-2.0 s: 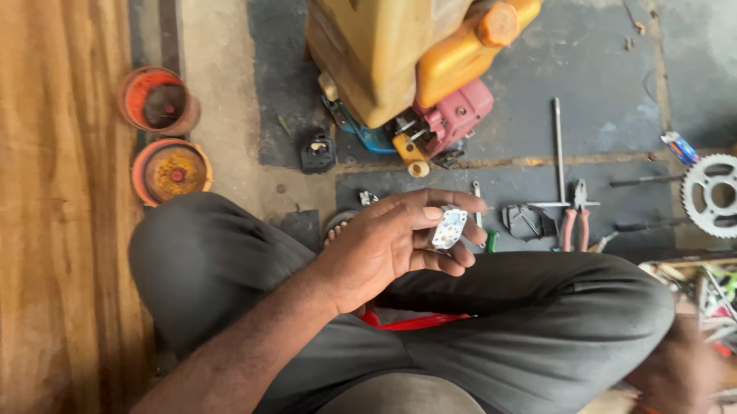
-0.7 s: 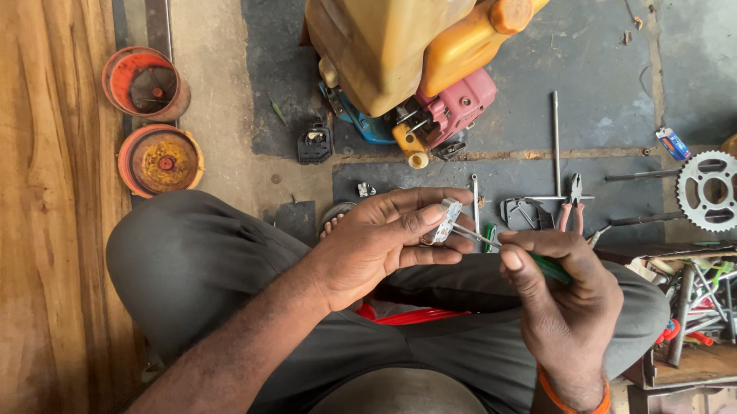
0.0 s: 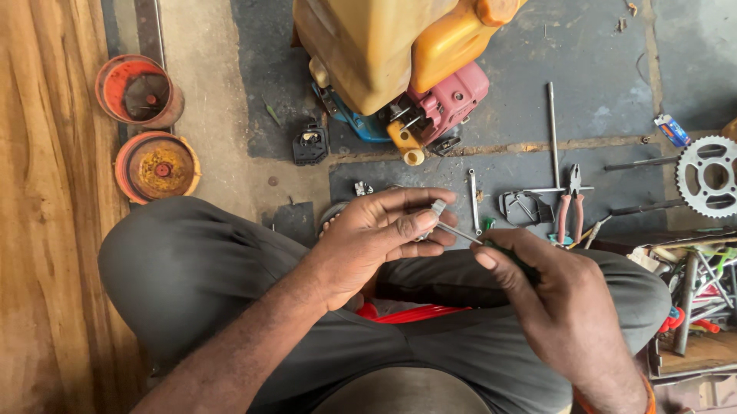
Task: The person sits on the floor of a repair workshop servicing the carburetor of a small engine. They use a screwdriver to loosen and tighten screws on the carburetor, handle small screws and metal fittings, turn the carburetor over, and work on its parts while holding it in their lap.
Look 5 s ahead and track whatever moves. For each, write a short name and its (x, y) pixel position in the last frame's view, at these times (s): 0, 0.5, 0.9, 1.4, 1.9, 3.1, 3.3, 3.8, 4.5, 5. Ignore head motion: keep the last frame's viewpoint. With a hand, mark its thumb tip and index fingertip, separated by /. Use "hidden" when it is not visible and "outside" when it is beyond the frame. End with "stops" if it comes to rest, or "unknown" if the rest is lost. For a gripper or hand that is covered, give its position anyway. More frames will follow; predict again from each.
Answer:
small silver carburetor: (430, 220) (423, 222) (420, 220) (419, 223) (416, 224) (416, 232) stops
green-handled screwdriver: (489, 247) (476, 245) (476, 244) (478, 243) (471, 245) (455, 253) (462, 254) (465, 256) (457, 257) (462, 261)
left hand: (427, 214)/(452, 202) (423, 211)/(445, 206) (420, 211)/(442, 202) (417, 211)/(439, 206) (417, 215)/(438, 205) (418, 220)/(434, 218) (416, 220)/(432, 218) (417, 225)/(434, 219) stops
right hand: (486, 261)/(492, 243) (475, 265)/(478, 231) (471, 256)/(483, 240) (474, 261)/(481, 235) (467, 256)/(482, 241) (480, 278)/(453, 231) (461, 273)/(458, 234) (456, 264)/(447, 251) (455, 274)/(444, 244) (452, 262)/(441, 266)

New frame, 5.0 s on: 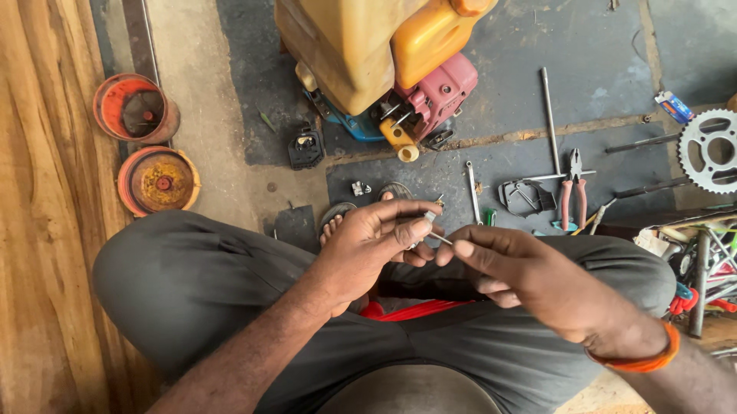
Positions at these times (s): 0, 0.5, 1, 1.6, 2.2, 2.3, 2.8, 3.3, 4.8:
small silver carburetor: (420, 229) (417, 231) (425, 235) (430, 240) (421, 232) (422, 233) (416, 229) stops
green-handled screwdriver: (466, 252) (468, 254) (479, 266) (485, 277) (469, 261) (474, 261) (464, 254) stops
right hand: (456, 254)/(446, 259) (453, 268)/(462, 239) (463, 283)/(463, 250) (470, 282)/(476, 255) (461, 262)/(463, 267) (459, 278)/(468, 262) (461, 254)/(454, 266) (450, 256)/(450, 266) (450, 243)/(440, 268)

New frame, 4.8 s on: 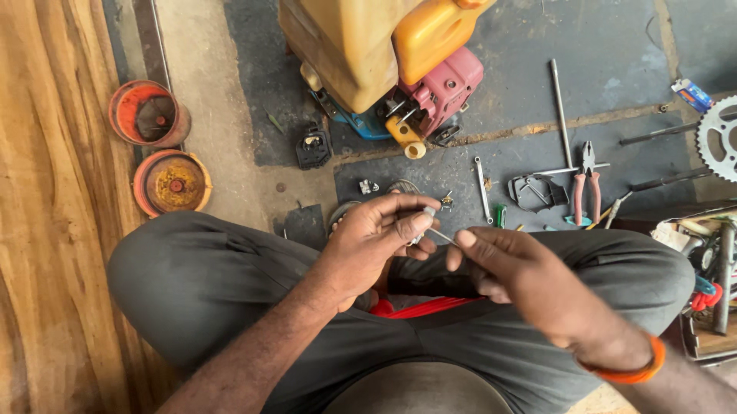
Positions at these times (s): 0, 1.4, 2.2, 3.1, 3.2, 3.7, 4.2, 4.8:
small silver carburetor: (421, 224) (418, 219) (413, 207) (422, 206) (423, 205) (423, 209) (414, 206) (413, 206)
green-handled screwdriver: (468, 251) (455, 246) (444, 233) (471, 241) (465, 245) (460, 241) (445, 243) (460, 236)
left hand: (422, 214)/(438, 206) (416, 213)/(434, 200) (405, 200)/(419, 184) (411, 201)/(431, 179) (411, 202)/(431, 178) (414, 210)/(436, 184) (404, 203)/(424, 187) (394, 192)/(424, 178)
right hand: (458, 238)/(448, 263) (446, 249)/(455, 242) (437, 235)/(442, 226) (467, 246)/(467, 237) (457, 249)/(461, 240) (446, 242)/(453, 233) (432, 236)/(443, 240) (453, 236)/(461, 233)

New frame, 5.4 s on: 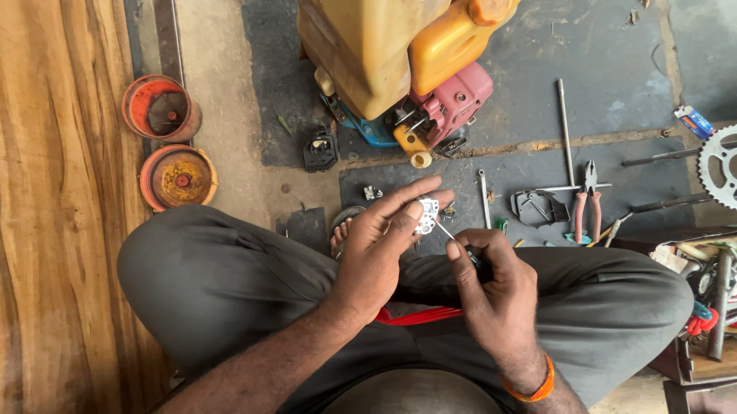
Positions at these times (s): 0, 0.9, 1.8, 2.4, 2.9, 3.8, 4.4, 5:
small silver carburetor: (425, 216) (428, 224) (403, 209) (415, 236) (460, 217) (410, 238) (391, 237) (390, 239)
green-handled screwdriver: (464, 250) (457, 258) (413, 242) (413, 242) hidden hidden hidden (458, 253)
left hand: (416, 208)/(436, 182) (426, 225)/(444, 200) (393, 195)/(412, 179) (429, 262)/(422, 184) (470, 238)/(471, 175) (405, 236)/(441, 200) (376, 228)/(431, 198) (376, 227)/(415, 199)
right hand: (453, 250)/(461, 243) (445, 257)/(454, 252) (440, 226)/(442, 221) (410, 249)/(426, 243) (406, 249)/(433, 238) (361, 267)/(358, 234) (399, 256)/(391, 238) (438, 251)/(439, 228)

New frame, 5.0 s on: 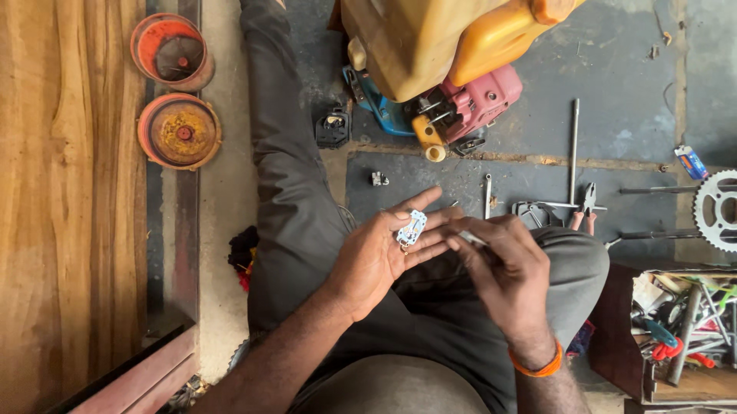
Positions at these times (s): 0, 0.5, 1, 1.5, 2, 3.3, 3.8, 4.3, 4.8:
small silver carburetor: (411, 228) (407, 233) (417, 239) (432, 242) (431, 237) (427, 226) (435, 225) stops
green-handled screwdriver: (489, 250) (498, 242) (464, 226) (462, 223) (456, 227) (488, 251) (486, 259) (485, 259) (481, 266)
left hand: (402, 214)/(441, 192) (395, 215)/(445, 201) (404, 219)/(464, 208) (421, 224)/(483, 211) (422, 219)/(470, 201) (424, 214)/(458, 191) (433, 213)/(468, 187) stops
right hand: (456, 246)/(462, 224) (482, 236)/(483, 228) (456, 227)/(441, 221) (457, 222)/(436, 220) (437, 237)/(434, 223) (483, 262)/(491, 246) (484, 267)/(492, 252) (486, 265)/(495, 252) (473, 272)/(487, 254)

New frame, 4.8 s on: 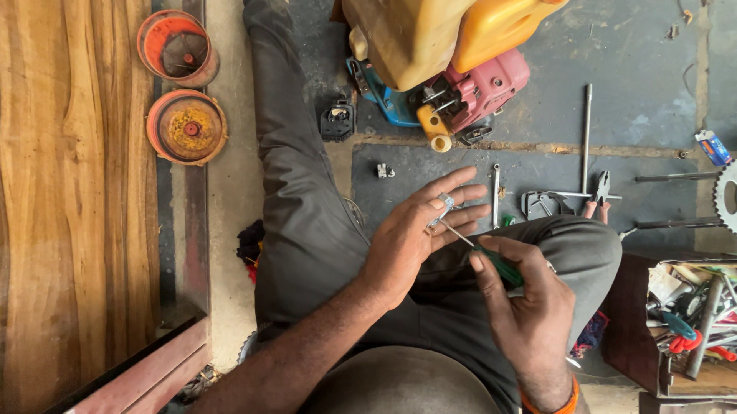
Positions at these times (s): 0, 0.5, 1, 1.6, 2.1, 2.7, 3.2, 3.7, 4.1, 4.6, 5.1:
small silver carburetor: (440, 212) (438, 208) (436, 209) (433, 212) hidden hidden (394, 227) (423, 210) (425, 211) (429, 220) (431, 224)
green-handled screwdriver: (481, 252) (477, 249) (470, 250) (464, 253) (442, 263) (426, 269) (447, 253) (473, 210) (501, 233) (471, 245) (468, 250)
left hand: (437, 204)/(470, 174) (435, 203)/(467, 174) (432, 205)/(462, 182) (428, 198)/(461, 190) (429, 210)/(454, 208) (411, 226)/(432, 227) (387, 204)/(418, 205) (410, 193)/(459, 177) (424, 198)/(455, 182) (426, 200)/(460, 189) (429, 203)/(465, 195)
right hand: (476, 260)/(491, 242) (472, 256)/(485, 247) (460, 255)/(471, 242) (462, 253)/(454, 249) (440, 263)/(438, 246) (415, 265)/(414, 268) (445, 251)/(433, 263) (471, 213)/(465, 194) (502, 242)/(498, 228) (470, 253)/(469, 238) (477, 248)/(461, 248)

